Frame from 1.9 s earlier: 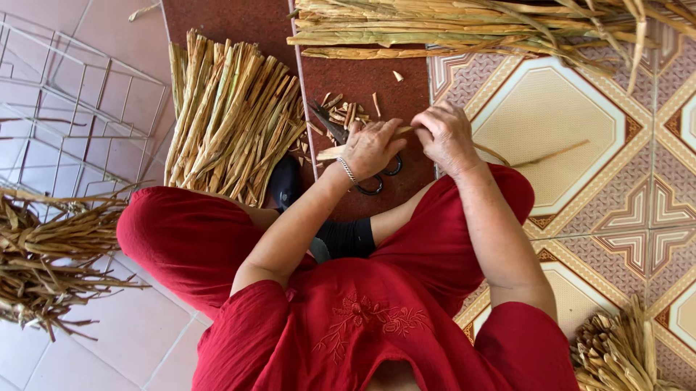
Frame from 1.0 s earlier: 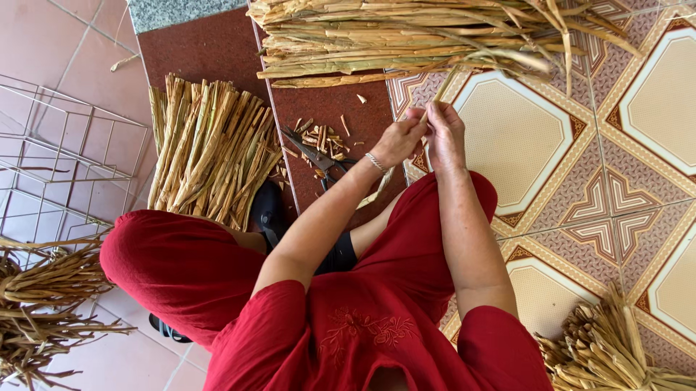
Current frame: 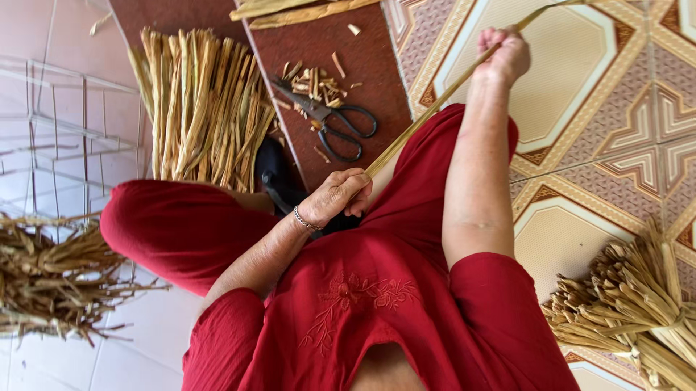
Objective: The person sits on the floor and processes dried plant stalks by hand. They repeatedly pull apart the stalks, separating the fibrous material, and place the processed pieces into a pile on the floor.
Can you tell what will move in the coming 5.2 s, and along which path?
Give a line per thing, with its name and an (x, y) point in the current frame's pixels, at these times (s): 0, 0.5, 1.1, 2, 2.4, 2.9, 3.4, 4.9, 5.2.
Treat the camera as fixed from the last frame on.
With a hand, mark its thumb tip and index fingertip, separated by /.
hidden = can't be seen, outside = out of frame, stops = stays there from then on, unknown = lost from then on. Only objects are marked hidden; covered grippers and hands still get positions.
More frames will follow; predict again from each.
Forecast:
single long dried stalk: (440, 101) (432, 75) hidden hidden hidden hidden hidden hidden hidden
black metal scissors: (320, 113) (320, 113) (320, 113) (330, 148) (364, 137) (396, 127) hidden hidden hidden
bundle of cut dried stalks: (202, 111) (202, 111) (202, 111) (202, 111) (202, 111) (202, 111) (202, 111) (302, 198) (291, 180)
left hand: (364, 177)/(362, 195) (317, 151)/(314, 152) outside (288, 142)/(272, 127) (260, 115)/(259, 110) (111, 302)/(102, 289) outside/(68, 383) (227, 230)/(223, 229) (220, 226)/(231, 228)
right hand: (504, 35)/(505, 31) (549, 8)/(538, 14) outside (361, 169)/(355, 150) (393, 153)/(392, 123) (420, 133)/(419, 102) (450, 148)/(455, 122) (324, 249)/(353, 249) (308, 225)/(326, 218)

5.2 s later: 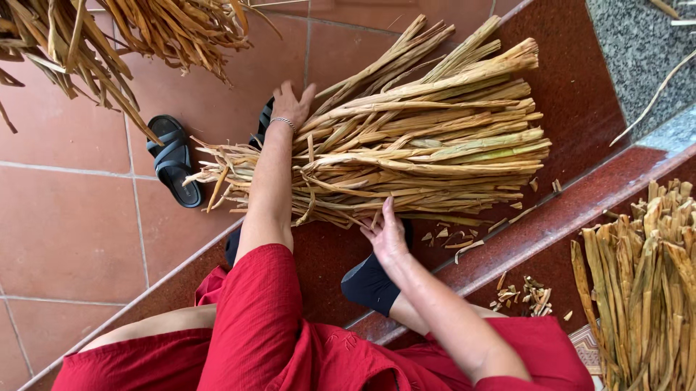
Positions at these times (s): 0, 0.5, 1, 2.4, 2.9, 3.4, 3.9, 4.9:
bundle of cut dried stalks: (386, 141) (379, 148) (373, 162) (438, 143) (449, 180) (583, 41) outside (386, 18)
left hand: (315, 86)/(297, 90) (321, 115)/(342, 141) (344, 198)/(344, 154) (420, 176)/(415, 161) (480, 171)/(462, 146) (638, 4)/outside outside outside
right hand: (392, 202)/(381, 203) (393, 205)/(372, 202) (387, 191)/(361, 177) (464, 175)/(442, 155) (532, 186)/(498, 159) outside outside unknown

